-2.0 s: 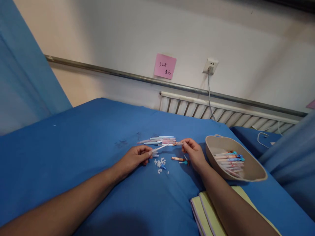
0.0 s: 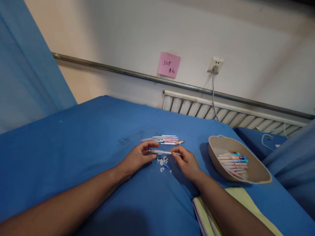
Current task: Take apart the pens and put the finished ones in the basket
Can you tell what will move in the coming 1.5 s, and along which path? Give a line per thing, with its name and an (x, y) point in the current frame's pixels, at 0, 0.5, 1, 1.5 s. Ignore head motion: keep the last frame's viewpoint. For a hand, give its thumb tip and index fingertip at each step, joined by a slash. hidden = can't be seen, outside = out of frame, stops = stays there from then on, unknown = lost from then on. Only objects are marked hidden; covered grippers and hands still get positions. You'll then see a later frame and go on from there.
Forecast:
left hand: (159, 156)/(158, 147) (159, 152)/(157, 155) (159, 155)/(159, 147) (161, 158)/(158, 155)

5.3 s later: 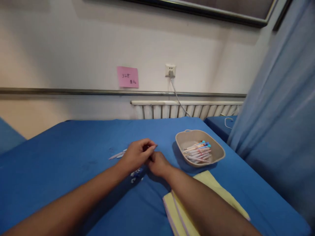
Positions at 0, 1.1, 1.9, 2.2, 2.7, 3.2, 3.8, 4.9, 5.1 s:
white ink refill: hidden (137, 157) (137, 157) (137, 157) (135, 159) (140, 166) (142, 167) (140, 170) (140, 170)
left hand: (156, 147)/(156, 149) (113, 169)/(115, 170) (117, 177)/(123, 168) (118, 175)/(123, 169) (117, 174)/(122, 169) (109, 168)/(113, 165) (111, 172)/(116, 169) (117, 183)/(119, 177) (117, 181)/(118, 177)
right hand: (145, 155)/(145, 153) (160, 154)/(161, 156) (149, 160)/(146, 157) (144, 166)/(141, 159) (144, 166)/(141, 159) (149, 165)/(147, 164) (150, 166)/(148, 167) (148, 163)/(148, 164) (144, 171)/(143, 167)

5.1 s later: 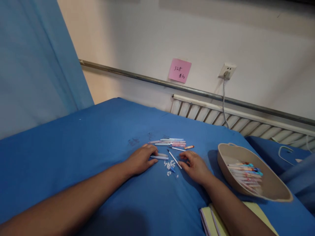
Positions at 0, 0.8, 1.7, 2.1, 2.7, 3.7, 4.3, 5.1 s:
light blue pen barrel: (161, 155) (159, 151) (157, 150) (157, 147) (159, 158) (159, 151) (166, 160) (155, 156)
white ink refill: (175, 159) (178, 149) (178, 152) (179, 151) (180, 154) (180, 151) (181, 152) (182, 153)
left hand: (157, 161)/(158, 158) (156, 153)/(158, 151) (157, 151)/(158, 151) (156, 148)/(156, 148) (157, 159)/(158, 159) (158, 152)/(157, 152) (166, 162)/(167, 161) (155, 157)/(156, 157)
right hand: (181, 162)/(180, 158) (187, 153)/(185, 155) (186, 154)/(185, 157) (187, 153)/(186, 157) (189, 153)/(187, 155) (189, 152)/(187, 154) (180, 159)/(175, 156) (190, 150)/(188, 153)

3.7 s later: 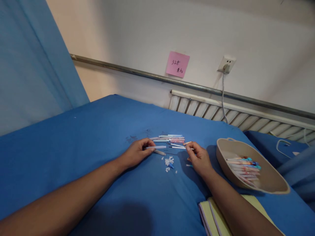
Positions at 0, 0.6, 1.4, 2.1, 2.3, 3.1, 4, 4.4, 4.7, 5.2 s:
light blue pen barrel: (156, 147) (164, 157) (152, 153) (155, 162) (155, 162) (155, 162) (155, 162) (153, 162) (154, 151) (155, 147)
white ink refill: (178, 147) (179, 148) (180, 150) (176, 150) (174, 150) (172, 148) (169, 152) (173, 148) stops
left hand: (155, 149)/(155, 149) (163, 159)/(164, 158) (152, 154)/(153, 154) (160, 150)/(161, 147) (162, 150)/(163, 147) (161, 146)/(165, 139) (162, 153)/(165, 144) (155, 168)/(155, 162) (156, 151)/(155, 152) (156, 148)/(156, 149)
right hand: (187, 148)/(185, 150) (178, 156)/(173, 152) (188, 146)/(186, 149) (184, 147)/(182, 148) (183, 148)/(181, 149) (179, 150)/(179, 149) (176, 154)/(174, 154) (180, 150)/(178, 150) stops

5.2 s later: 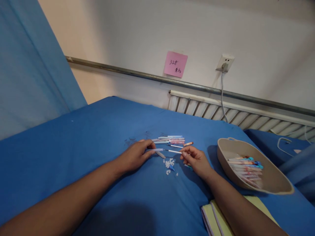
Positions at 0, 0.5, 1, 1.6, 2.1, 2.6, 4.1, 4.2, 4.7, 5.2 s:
light blue pen barrel: (155, 150) (156, 156) (170, 167) (160, 150) (159, 150) (159, 150) (164, 148) (165, 149) (166, 152) (166, 154)
white ink refill: (174, 151) (172, 156) (178, 163) (167, 140) (167, 138) (165, 137) (172, 144) (172, 145) (174, 149) hidden
orange patterned pen top: hidden hidden hidden (190, 162) (184, 156) (182, 153) (186, 144) (186, 144) (184, 148) (180, 151)
left hand: (156, 151)/(156, 152) (161, 158)/(162, 158) (172, 167)/(172, 171) (163, 148)/(163, 152) (162, 148)/(162, 150) (160, 149)/(162, 149) (164, 150)/(162, 150) (164, 151)/(162, 151) (165, 154)/(164, 154) (167, 155)/(165, 155)
right hand: (182, 153)/(180, 153) (179, 154)/(176, 155) (186, 155)/(172, 146) (194, 150)/(197, 152) (187, 161)/(188, 159) (185, 155)/(186, 157) (191, 145)/(188, 144) (192, 144)/(188, 144) (191, 146)/(186, 146) (185, 151)/(184, 149)

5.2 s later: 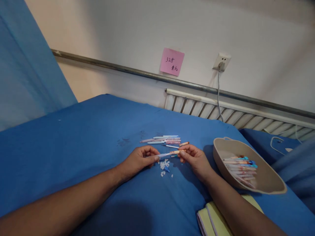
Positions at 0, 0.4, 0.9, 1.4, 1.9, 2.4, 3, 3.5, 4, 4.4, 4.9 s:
light blue pen barrel: (160, 156) (153, 156) (154, 157) (156, 155) (157, 157) (156, 158) (155, 166) (150, 153) (150, 153) (155, 151) (155, 155)
orange patterned pen top: (175, 153) (172, 157) (171, 159) (173, 158) (173, 159) (173, 159) (170, 164) (157, 137) (159, 138) (163, 141) (168, 150)
teal pen clicker: (174, 156) (174, 156) (174, 156) (174, 156) (174, 156) (174, 156) (174, 156) (174, 156) (174, 156) (179, 156) (184, 149)
left hand: (161, 158)/(160, 157) (160, 158)/(159, 158) (160, 162)/(162, 155) (158, 154)/(159, 151) (160, 157)/(157, 161) (160, 161)/(158, 159) (161, 168)/(161, 168) (157, 149)/(154, 149) (158, 150)/(154, 150) (159, 153)/(155, 152) (160, 157)/(159, 157)
right hand: (181, 153)/(179, 151) (175, 160)/(176, 158) (174, 160)/(172, 162) (176, 158)/(174, 160) (176, 160)/(174, 161) (176, 160)/(174, 161) (171, 168)/(170, 161) (170, 170)/(166, 165) (184, 150)/(182, 149) (179, 158)/(177, 156) (183, 151)/(179, 147)

